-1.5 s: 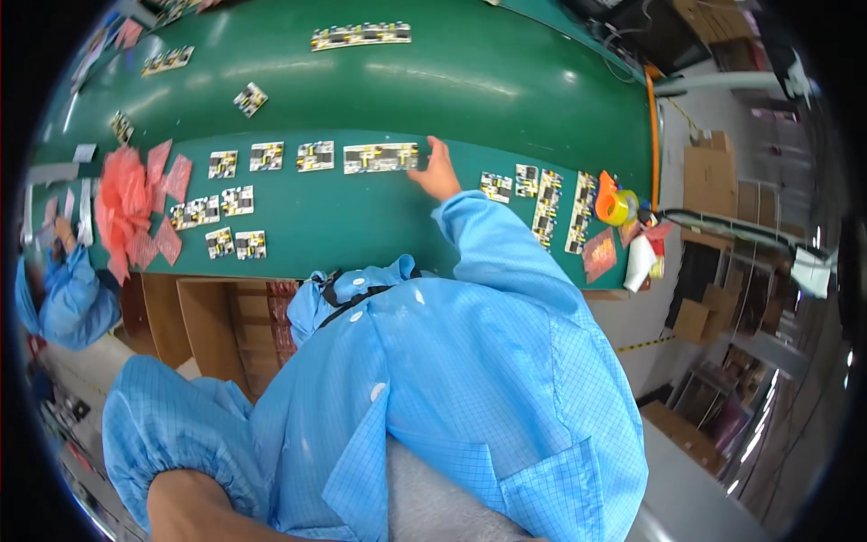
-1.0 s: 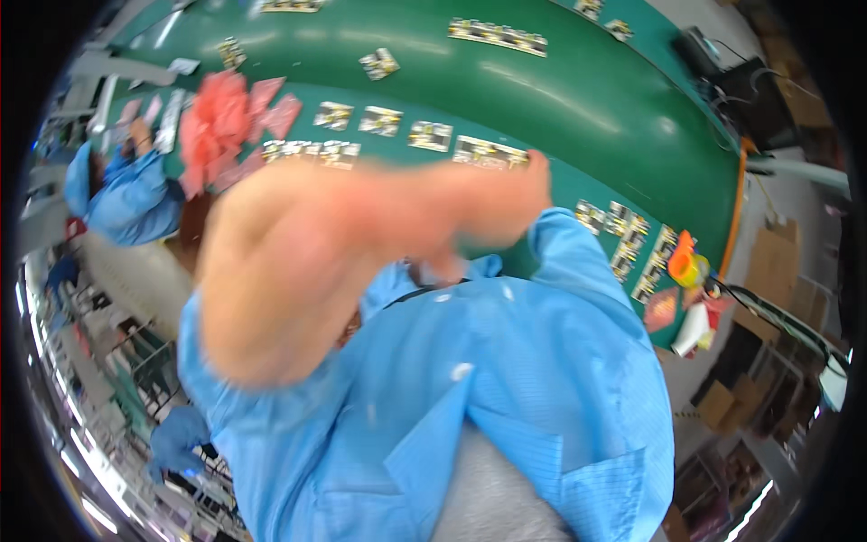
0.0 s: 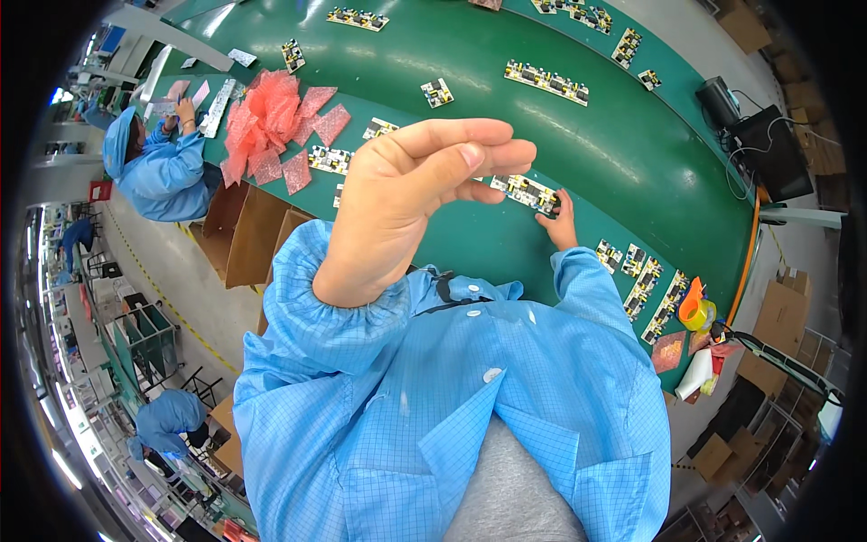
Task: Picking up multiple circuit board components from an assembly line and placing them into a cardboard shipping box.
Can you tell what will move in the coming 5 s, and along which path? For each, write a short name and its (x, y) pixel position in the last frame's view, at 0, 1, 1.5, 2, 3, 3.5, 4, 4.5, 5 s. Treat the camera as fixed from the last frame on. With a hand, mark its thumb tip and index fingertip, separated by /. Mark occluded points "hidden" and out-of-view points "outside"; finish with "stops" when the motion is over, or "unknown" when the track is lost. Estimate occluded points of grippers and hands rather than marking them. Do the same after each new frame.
bunch of pink bubble bags: hidden hidden hidden hidden (330, 119) (316, 130) (301, 148) (295, 182) (324, 151)
left hand: (475, 148)/(504, 128) (441, 197)/(448, 215) (329, 183)/(335, 178) (305, 165)/(299, 163) (326, 114)/(319, 105) (320, 133)/(311, 118) (303, 138)/(277, 126) (292, 181)/(290, 169) (324, 148)/(316, 137)
right hand: (538, 216)/(559, 190) (541, 224)/(560, 203) (530, 250)/(547, 229) (501, 273)/(538, 247) unknown

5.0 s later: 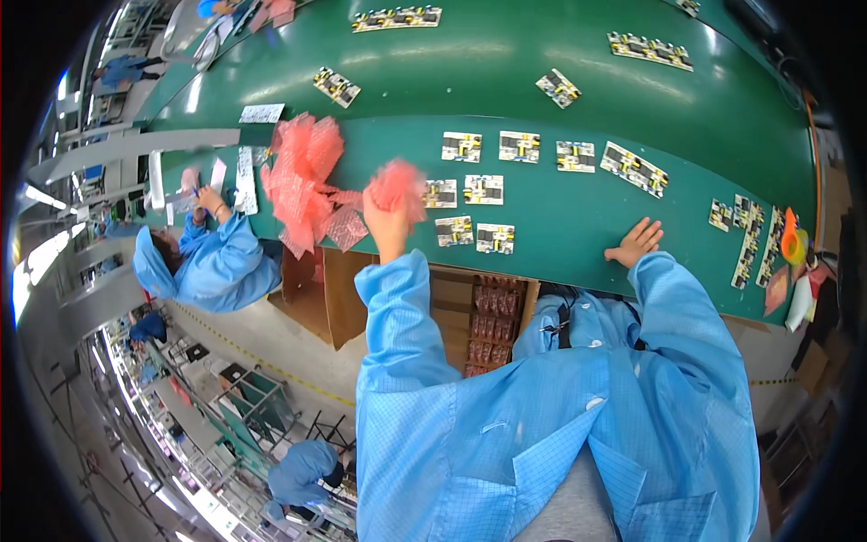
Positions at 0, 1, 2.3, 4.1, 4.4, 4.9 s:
long circuit board strip: (650, 51) (650, 51) (671, 83) (698, 201) stops
small circuit board: (721, 214) (721, 214) (721, 214) (722, 207) (724, 207) (716, 232)
bunch of pink bubble bags: (397, 190) (542, 213) (543, 204) stops
single pink bubble bag: hidden (608, 247) (602, 240) (607, 236) (610, 226) (626, 228)
left hand: (406, 194)/(389, 183) (606, 248)/(603, 207) (614, 254)/(587, 205) (602, 253)/(609, 227) (613, 242)/(617, 228) (628, 260)/(635, 240)
right hand: (606, 254)/(648, 219) (641, 203)/(662, 170) (695, 124)/(705, 114) (707, 199)/(728, 226) (709, 199)/(723, 225) (699, 238)/(720, 242)

